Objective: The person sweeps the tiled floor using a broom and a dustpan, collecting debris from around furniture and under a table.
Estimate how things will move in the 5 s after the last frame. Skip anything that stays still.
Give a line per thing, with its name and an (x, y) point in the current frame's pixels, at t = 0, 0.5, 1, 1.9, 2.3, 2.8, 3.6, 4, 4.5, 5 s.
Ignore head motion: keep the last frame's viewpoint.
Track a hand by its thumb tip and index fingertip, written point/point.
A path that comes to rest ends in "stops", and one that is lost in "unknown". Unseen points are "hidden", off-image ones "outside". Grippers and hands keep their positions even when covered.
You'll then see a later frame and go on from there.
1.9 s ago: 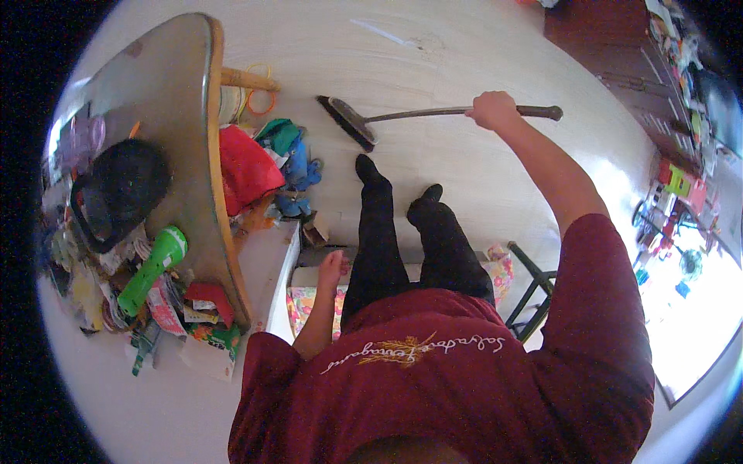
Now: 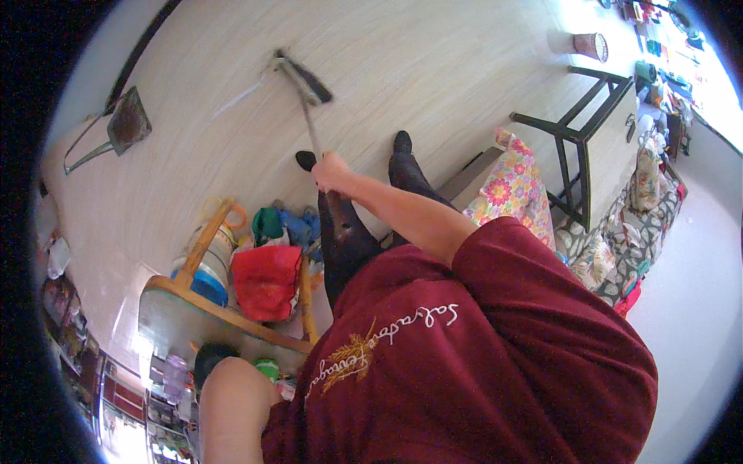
broom with metal handle and dark bristles: (309, 119) (350, 124) (287, 140) (331, 6) outside (293, 9) outside (331, 14) outside outside
right hand: (313, 182)/(314, 176) (361, 178)/(361, 169) (276, 201)/(277, 196) (333, 60)/(332, 64) outside (305, 55)/(313, 43) (447, 3)/(451, 4) (325, 60)/(323, 54) (266, 18)/(283, 6) outside

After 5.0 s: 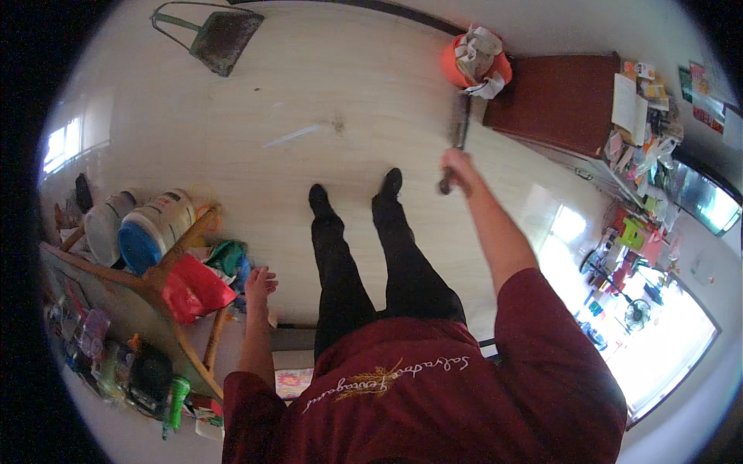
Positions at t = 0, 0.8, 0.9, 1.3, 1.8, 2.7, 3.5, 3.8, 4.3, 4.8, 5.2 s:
broom with metal handle and dark bristles: (460, 133) (397, 54) (373, 60) (300, 101) (361, 156) (325, 184) (213, 123) (230, 96) (273, 42) (317, 107) (308, 205)
white paper strip: (291, 136) (291, 136) (291, 136) (291, 136) (291, 136) (291, 136) (269, 131) (251, 89) stops
left hand: (264, 267)/(268, 268) (285, 276)/(290, 276) (288, 286)/(293, 287) (284, 279)/(290, 278) (280, 282)/(286, 281) (286, 261)/(290, 254) (188, 162)/(190, 163) (228, 138)/(227, 134) (418, 39)/(388, 26) (412, 203)/(408, 200) (394, 218)/(395, 212)
right hand: (444, 159)/(445, 165) (397, 40)/(399, 48) (359, 41)/(362, 49) (319, 140)/(327, 120) (375, 178)/(378, 180) (329, 212)/(330, 219) (236, 118)/(242, 119) (255, 110)/(268, 102) (340, 33)/(353, 33) (400, 55)/(415, 44) (331, 159)/(340, 142)

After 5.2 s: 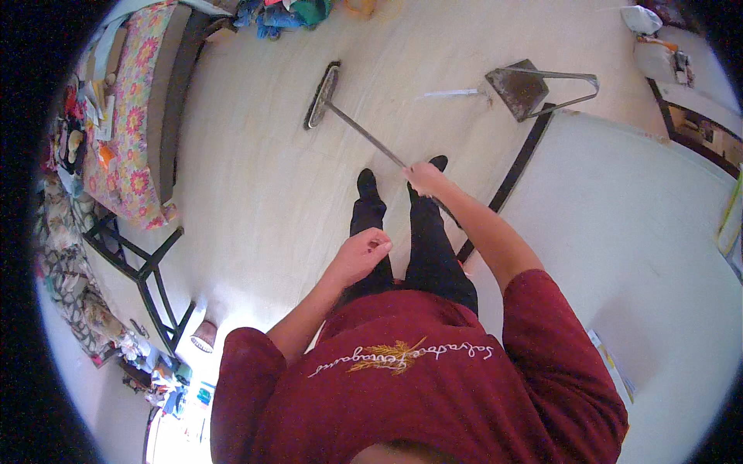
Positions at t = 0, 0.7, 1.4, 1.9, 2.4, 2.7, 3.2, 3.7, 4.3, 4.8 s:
broom with metal handle and dark bristles: (367, 136) (481, 142) (391, 87) (481, 106) (442, 56) (495, 73) (476, 0) (514, 64) (485, 49) (509, 49)
left hand: (391, 247)/(388, 244) (491, 215)/(486, 212) (444, 201)/(438, 203) (509, 167)/(502, 169) (462, 80)/(455, 86) (461, 60)/(453, 66) (465, 57)/(457, 63) (500, 64)/(493, 69) (499, 71)/(491, 75) (522, 69)/(514, 74)
right hand: (409, 173)/(419, 181) (532, 205)/(537, 213) (435, 129)/(441, 135) (521, 169)/(523, 184) (486, 97)/(490, 110) (526, 126)/(528, 144) (498, 45)/(500, 59) (551, 117)/(553, 134) (515, 97)/(515, 112) (544, 108)/(544, 127)

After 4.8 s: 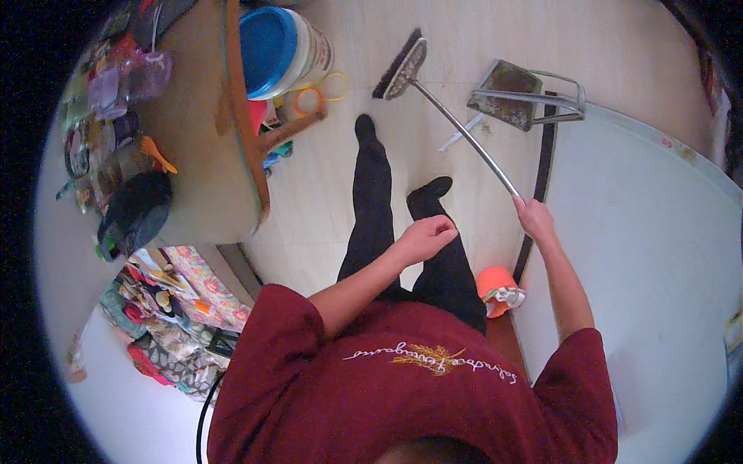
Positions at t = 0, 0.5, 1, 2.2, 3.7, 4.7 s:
broom with metal handle and dark bristles: (459, 128) (449, 102) (456, 83) (428, 76) (468, 98) (419, 132)
left hand: (454, 233)/(451, 233) (322, 105)/(328, 110) (231, 69)/(240, 75) (225, 71)/(235, 80) (228, 67)/(239, 77) (238, 63)/(243, 63)
right hand: (516, 199)/(525, 211) (493, 175)/(502, 194) (504, 155)/(513, 178) (507, 126)/(521, 141) (530, 179)/(542, 195) (458, 201)/(468, 214)

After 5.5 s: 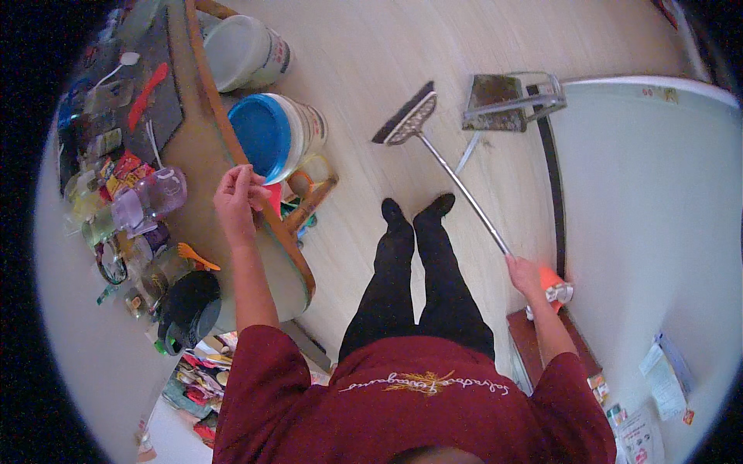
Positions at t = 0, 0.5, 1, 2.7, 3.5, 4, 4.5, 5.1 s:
broom with metal handle and dark bristles: (455, 180) (379, 66) (345, 24) outside outside (453, 18) outside outside
left hand: (246, 169)/(251, 168) (248, 171)/(255, 174) (332, 94)/(339, 100) (389, 8)/(393, 16) outside outside outside outside
right hand: (508, 255)/(514, 264) (444, 94)/(459, 102) (409, 18)/(426, 24) (492, 11)/(508, 30) outside (493, 46)/(502, 73) outside (485, 8)/(483, 15)

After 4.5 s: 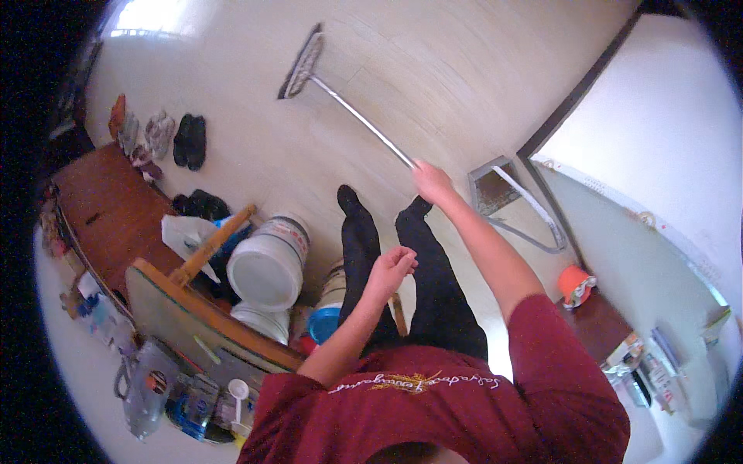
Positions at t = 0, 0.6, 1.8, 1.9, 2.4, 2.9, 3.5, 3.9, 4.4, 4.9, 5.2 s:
broom with metal handle and dark bristles: (358, 116) (453, 108) (298, 37) (323, 29) (481, 65) (464, 156) (456, 125) (477, 190) (454, 232) (450, 249) (463, 279)
long-handled metal dustpan: (499, 189) (499, 189) (499, 189) (499, 189) (499, 189) (499, 189) (499, 189) (499, 189) (502, 187) (507, 192) (506, 169)
left hand: (412, 255)/(415, 258) (428, 243)/(429, 246) (325, 133)/(327, 141) (337, 132)/(339, 140) (361, 132)/(359, 141) (463, 156)/(451, 162) (560, 236)/(570, 213) (542, 256)/(552, 236) (551, 249)/(550, 229) (610, 211)/(599, 199) (627, 110)/(615, 92)
right hand: (416, 170)/(417, 170) (481, 162)/(479, 163) (335, 52)/(342, 58) (368, 52)/(373, 57) (496, 125)/(493, 135) (436, 252)/(429, 259) (447, 199)/(442, 199) (452, 291)/(449, 291) (438, 324)/(436, 330) (422, 338)/(409, 346) (425, 359)/(414, 366)

